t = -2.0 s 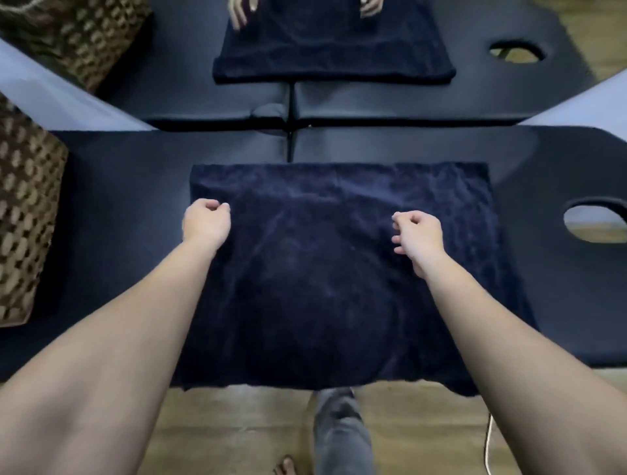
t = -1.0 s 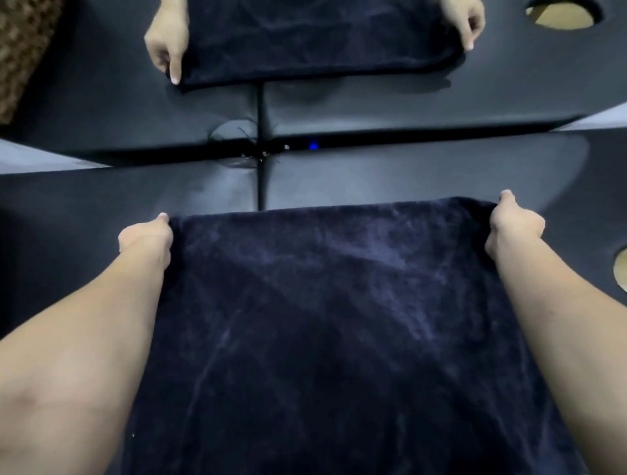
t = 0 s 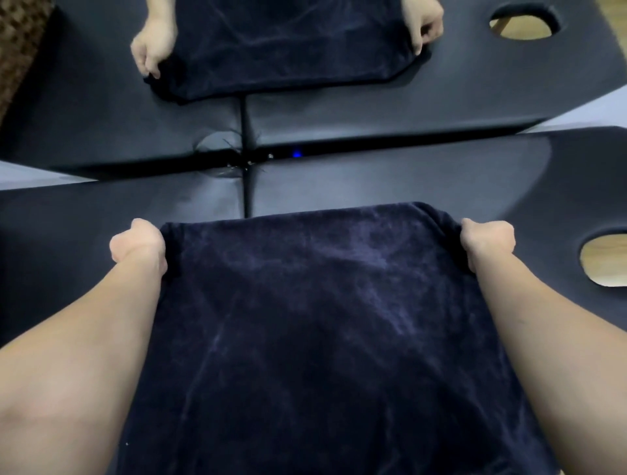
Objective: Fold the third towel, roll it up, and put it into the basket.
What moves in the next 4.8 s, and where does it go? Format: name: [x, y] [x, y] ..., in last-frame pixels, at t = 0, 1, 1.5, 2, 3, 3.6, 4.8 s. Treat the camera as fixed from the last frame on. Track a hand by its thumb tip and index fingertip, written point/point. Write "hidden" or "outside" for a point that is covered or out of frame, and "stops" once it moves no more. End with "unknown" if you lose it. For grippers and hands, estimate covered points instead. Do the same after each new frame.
navy blue towel with white logo: [325, 335] [328, 342] [330, 345] [326, 346] [329, 328] [329, 328] [331, 375]
left hand: [130, 222]/[130, 230] [122, 218]/[120, 209] [133, 236]/[132, 231] [145, 256]/[127, 257] outside outside outside
right hand: [468, 220]/[476, 234] [526, 208]/[537, 199] [490, 219]/[506, 216] [469, 254]/[502, 240] outside [406, 470]/[398, 471] outside

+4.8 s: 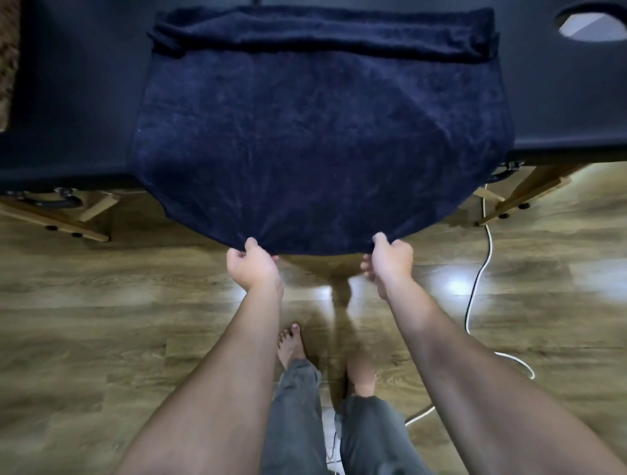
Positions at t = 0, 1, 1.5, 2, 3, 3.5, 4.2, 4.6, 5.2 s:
navy blue towel with white logo: [323, 132] [326, 139] [318, 146] [320, 144] [328, 136] [326, 120] [327, 116] [333, 109] [329, 98]
left hand: [251, 243]/[252, 253] [187, 20]/[172, 24] [168, 16]/[161, 36] [168, 15]/[155, 34] outside [328, 28]/[315, 26] [322, 38]/[325, 43] [321, 25]/[326, 41] [325, 49]/[325, 57]
right hand: [376, 238]/[376, 249] [394, 32]/[398, 37] [462, 22]/[490, 35] outside outside [361, 24]/[371, 20] [357, 36]/[358, 47] [352, 60]/[356, 56] [345, 46]/[349, 53]

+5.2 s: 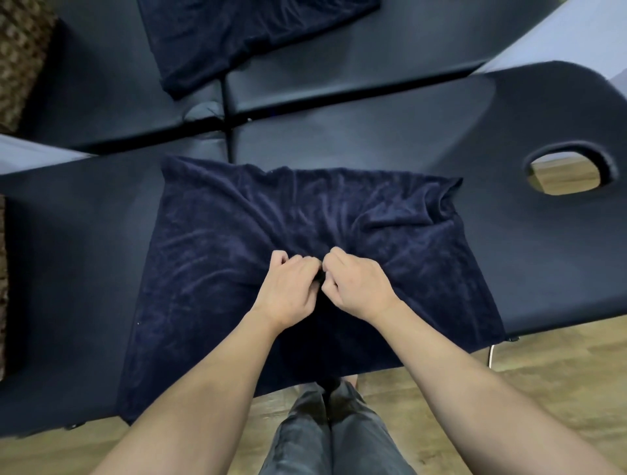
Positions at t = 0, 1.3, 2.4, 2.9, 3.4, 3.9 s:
navy blue towel with white logo: [318, 269] [371, 264] [359, 288] [337, 258] [308, 292] [300, 284]
left hand: [311, 279]/[312, 283] [457, 127]/[449, 126] [480, 264]/[497, 248] [472, 293]/[475, 266] [404, 306]/[403, 273] [164, 346]/[144, 336]
right hand: [330, 273]/[335, 275] [478, 221]/[490, 236] [494, 314]/[505, 339] [492, 350]/[495, 369] [442, 337]/[452, 326] [203, 345]/[203, 323]

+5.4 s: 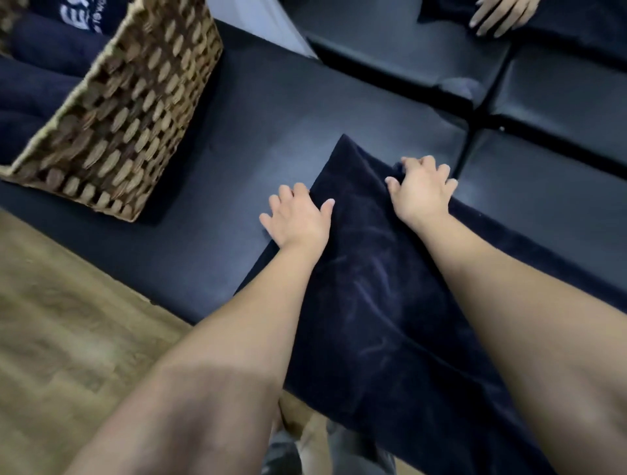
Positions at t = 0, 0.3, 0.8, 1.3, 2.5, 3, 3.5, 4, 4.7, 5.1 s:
navy blue towel with white logo: [411, 333] [401, 314] [393, 316] [384, 311] [402, 330] [421, 321] [406, 310] [410, 308] [391, 278] [391, 278]
left hand: [324, 198]/[305, 198] [303, 190]/[286, 202] [327, 159]/[318, 161] [287, 164]/[279, 183] [386, 150]/[364, 152] [397, 122]/[354, 136] [366, 118]/[335, 132] [403, 119]/[369, 130] [566, 279]/[558, 248] [572, 274]/[565, 229]
right hand: [392, 175]/[403, 167] [401, 153]/[403, 159] [341, 141]/[351, 152] [349, 150]/[358, 139] [503, 224]/[533, 242] [573, 211]/[608, 236] [617, 222]/outside outside [607, 259]/outside outside

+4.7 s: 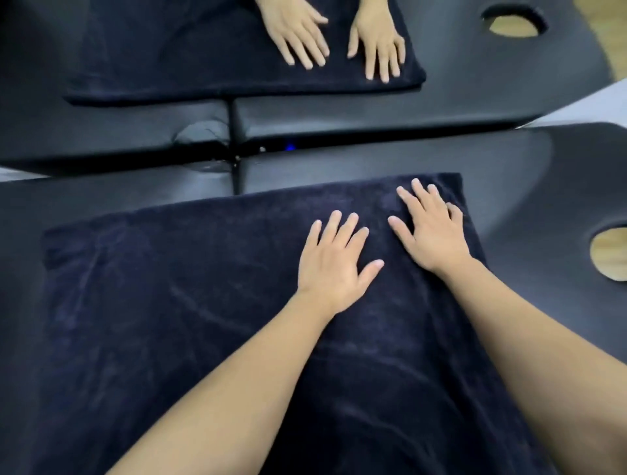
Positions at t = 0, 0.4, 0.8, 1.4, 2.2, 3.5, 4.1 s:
navy blue towel with white logo: [260, 338] [260, 338] [260, 338] [260, 338] [276, 320] [279, 329] [248, 335]
left hand: [373, 261]/[359, 232] [377, 252]/[353, 214] [451, 344]/[409, 313] [533, 382]/[459, 351] outside/[518, 470] outside outside
right hand: [396, 219]/[404, 194] [424, 214]/[437, 183] [427, 305]/[405, 276] [441, 302]/[421, 263] [481, 239]/[464, 244] [360, 250]/[346, 234] [132, 260]/[119, 261]

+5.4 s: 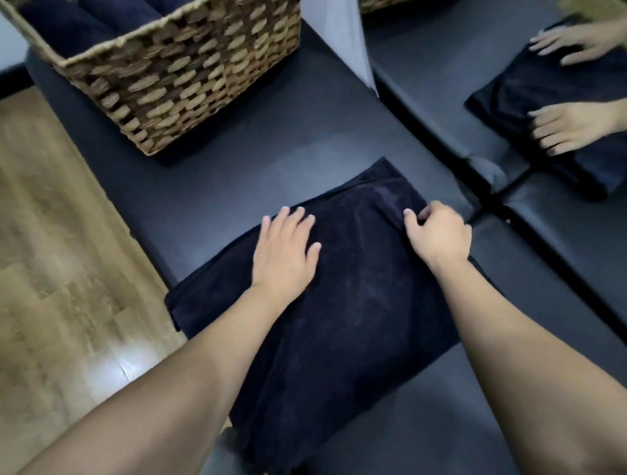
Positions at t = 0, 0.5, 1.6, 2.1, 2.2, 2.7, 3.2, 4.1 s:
navy blue towel with white logo: [338, 309] [342, 309] [373, 275] [343, 292] [342, 291] [343, 288] [337, 304] [311, 318]
left hand: [315, 241]/[307, 215] [393, 175]/[384, 169] [481, 110]/[490, 101] [404, 197]/[402, 182] [380, 213]/[378, 193] [276, 260]/[264, 229] [207, 268]/[195, 283] [184, 322]/[183, 307]
right hand: [410, 212]/[421, 220] [414, 191]/[414, 191] [579, 224]/[610, 221] [473, 282]/[482, 297] [460, 290]/[477, 306] [376, 362]/[404, 383] [364, 456]/[367, 450] [265, 461]/[264, 468]

